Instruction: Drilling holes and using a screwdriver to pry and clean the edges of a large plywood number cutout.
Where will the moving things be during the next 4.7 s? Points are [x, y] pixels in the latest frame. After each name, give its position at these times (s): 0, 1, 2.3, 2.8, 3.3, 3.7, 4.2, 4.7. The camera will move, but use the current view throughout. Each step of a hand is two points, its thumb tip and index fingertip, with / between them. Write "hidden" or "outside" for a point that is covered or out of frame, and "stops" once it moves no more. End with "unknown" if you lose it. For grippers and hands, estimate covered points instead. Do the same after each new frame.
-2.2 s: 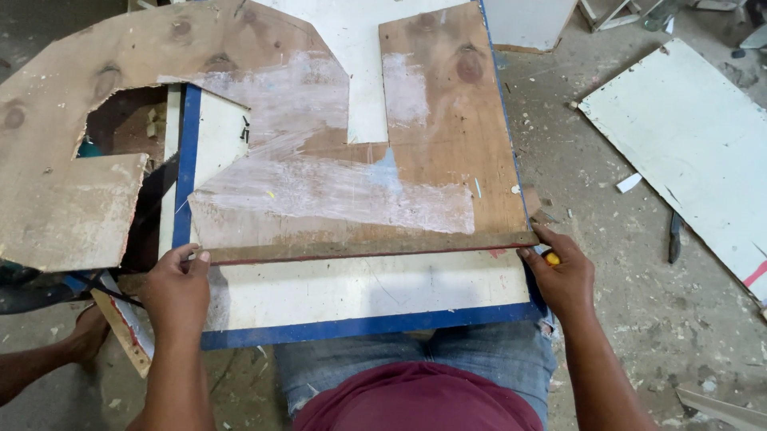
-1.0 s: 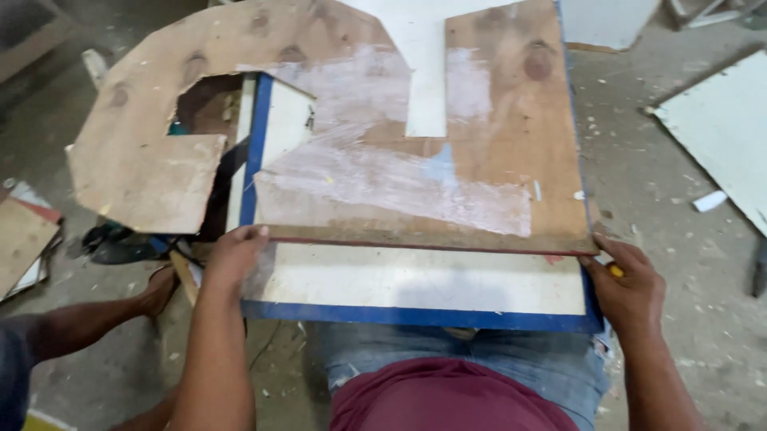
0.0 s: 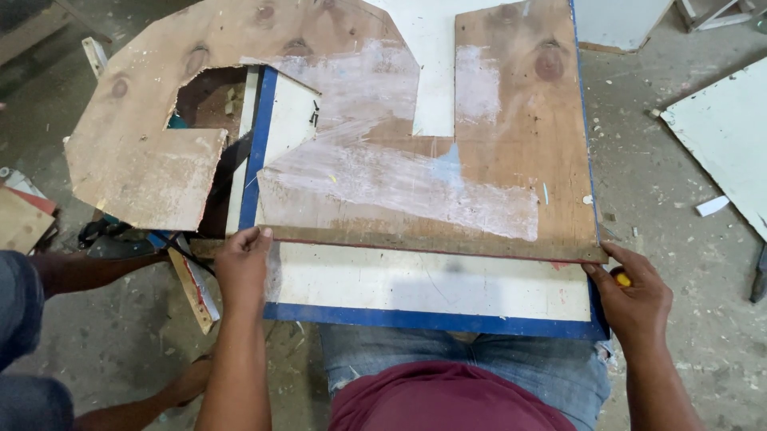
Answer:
large plywood number 5 cutout: [364, 128] [360, 131] hidden [663, 18] [663, 18] [574, 77] [511, 122] [508, 124]
orange-handled screwdriver: [622, 278] [634, 292] hidden hidden hidden [525, 281] [471, 310] [673, 300]
left hand: [268, 231]/[265, 227] [255, 212]/[257, 222] [521, 216]/[534, 192] [622, 298]/[641, 335] [541, 313]/[537, 314] [364, 277]/[374, 277] [319, 255]/[314, 249] [315, 251]/[301, 241]
right hand: [590, 264]/[607, 243] [590, 273]/[585, 242] unknown

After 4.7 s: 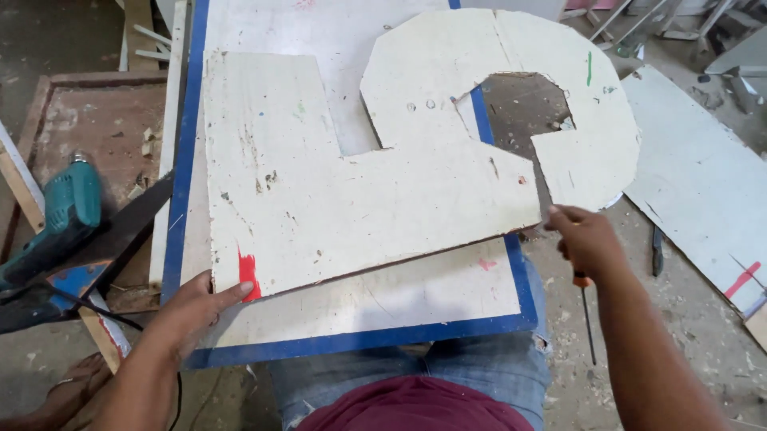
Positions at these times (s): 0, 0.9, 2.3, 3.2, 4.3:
orange-handled screwdriver: [581, 283] [544, 281] [545, 280] [540, 281] [539, 287]
left hand: [253, 285]/[238, 277] [225, 296]/[232, 294] [230, 298]/[232, 292] [227, 292]/[229, 285] [228, 288]/[230, 282]
right hand: [554, 208]/[552, 213] [529, 213]/[526, 217] [526, 235]/[532, 218] [533, 214]/[531, 227] [530, 215]/[525, 231]

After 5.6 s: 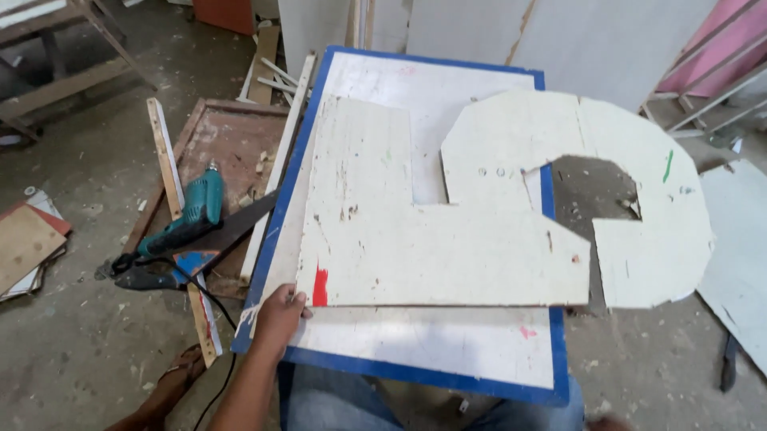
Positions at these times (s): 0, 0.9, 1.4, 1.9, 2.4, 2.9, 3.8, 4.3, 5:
large plywood number 5 cutout: [491, 205] [487, 224] [483, 208] [493, 203] [506, 215] [514, 216] [519, 219] [513, 211] [493, 212]
orange-handled screwdriver: hidden outside hidden hidden hidden [607, 430] [607, 391] [613, 364] [596, 361]
left hand: [302, 293]/[304, 292] [307, 297]/[303, 290] [302, 293]/[300, 288] [306, 287]/[299, 279] [309, 278]/[305, 274] [313, 270]/[308, 266] [312, 272]/[311, 267] [317, 291]/[315, 285] [304, 301]/[304, 296]

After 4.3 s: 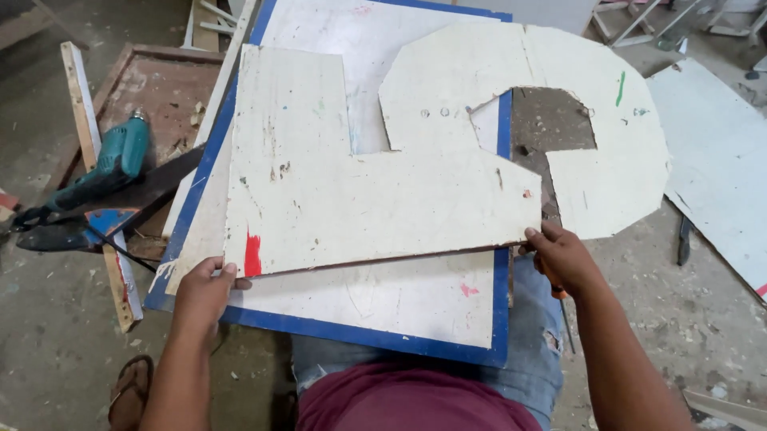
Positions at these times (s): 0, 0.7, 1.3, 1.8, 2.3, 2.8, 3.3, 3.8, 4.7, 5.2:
large plywood number 5 cutout: [435, 147] [410, 151] [405, 152] [408, 155] [408, 158] [412, 156] stops
orange-handled screwdriver: [560, 295] [538, 293] [535, 297] [534, 297] [533, 299] [538, 298] [539, 298] hidden hidden hidden
left hand: [230, 270]/[232, 265] [213, 283]/[218, 278] [211, 285]/[214, 274] [209, 284]/[214, 276] [209, 287]/[213, 278] [219, 277]/[224, 279] [217, 282]/[211, 275] [214, 278]/[215, 277] [217, 276]/[217, 275] [214, 280]/[208, 274]
right hand: [528, 230]/[535, 226] [512, 234]/[520, 240] [514, 235]/[510, 246] [516, 234]/[511, 234] [514, 237]/[511, 231] [516, 236]/[516, 230] [518, 239]/[517, 228] [523, 233]/[521, 232] [515, 244]/[521, 224] [514, 248]/[517, 228]

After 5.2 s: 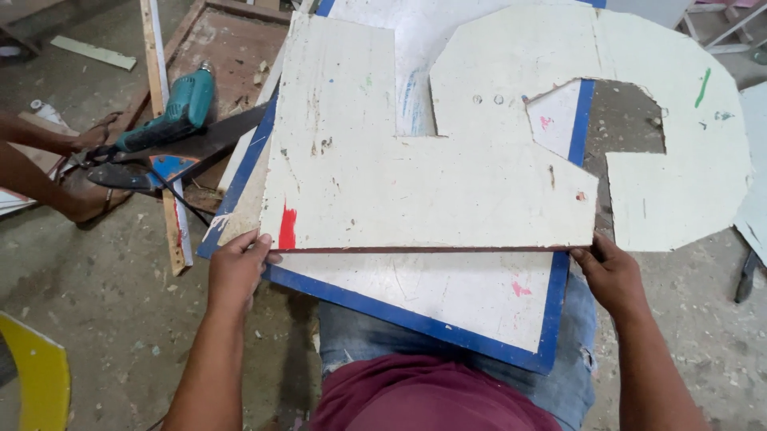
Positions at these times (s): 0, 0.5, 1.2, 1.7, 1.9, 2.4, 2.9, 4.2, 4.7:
orange-handled screwdriver: hidden [603, 322] [597, 266] hidden hidden hidden hidden [604, 286] [606, 284]
right hand: [576, 251]/[581, 232] [577, 253]/[588, 229] [571, 251]/[606, 220] [577, 250]/[585, 221] [577, 249]/[583, 223] [575, 247]/[582, 223] [579, 250]/[585, 227] [581, 251]/[597, 208] [583, 251]/[596, 210]

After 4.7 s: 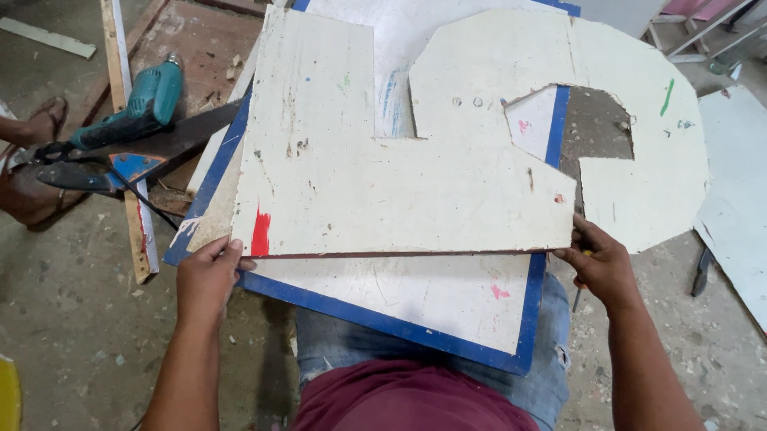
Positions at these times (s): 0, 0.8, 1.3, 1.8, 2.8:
orange-handled screwdriver: [580, 285] [577, 298] [574, 307] stops
left hand: [238, 243]/[233, 234] [242, 245]/[235, 251] [242, 245]/[237, 255] [235, 247]/[240, 253] [242, 241]/[230, 238]
right hand: [558, 253]/[571, 213] [552, 250]/[566, 238] [556, 252]/[564, 241] [559, 248]/[569, 231] [556, 247]/[563, 232]

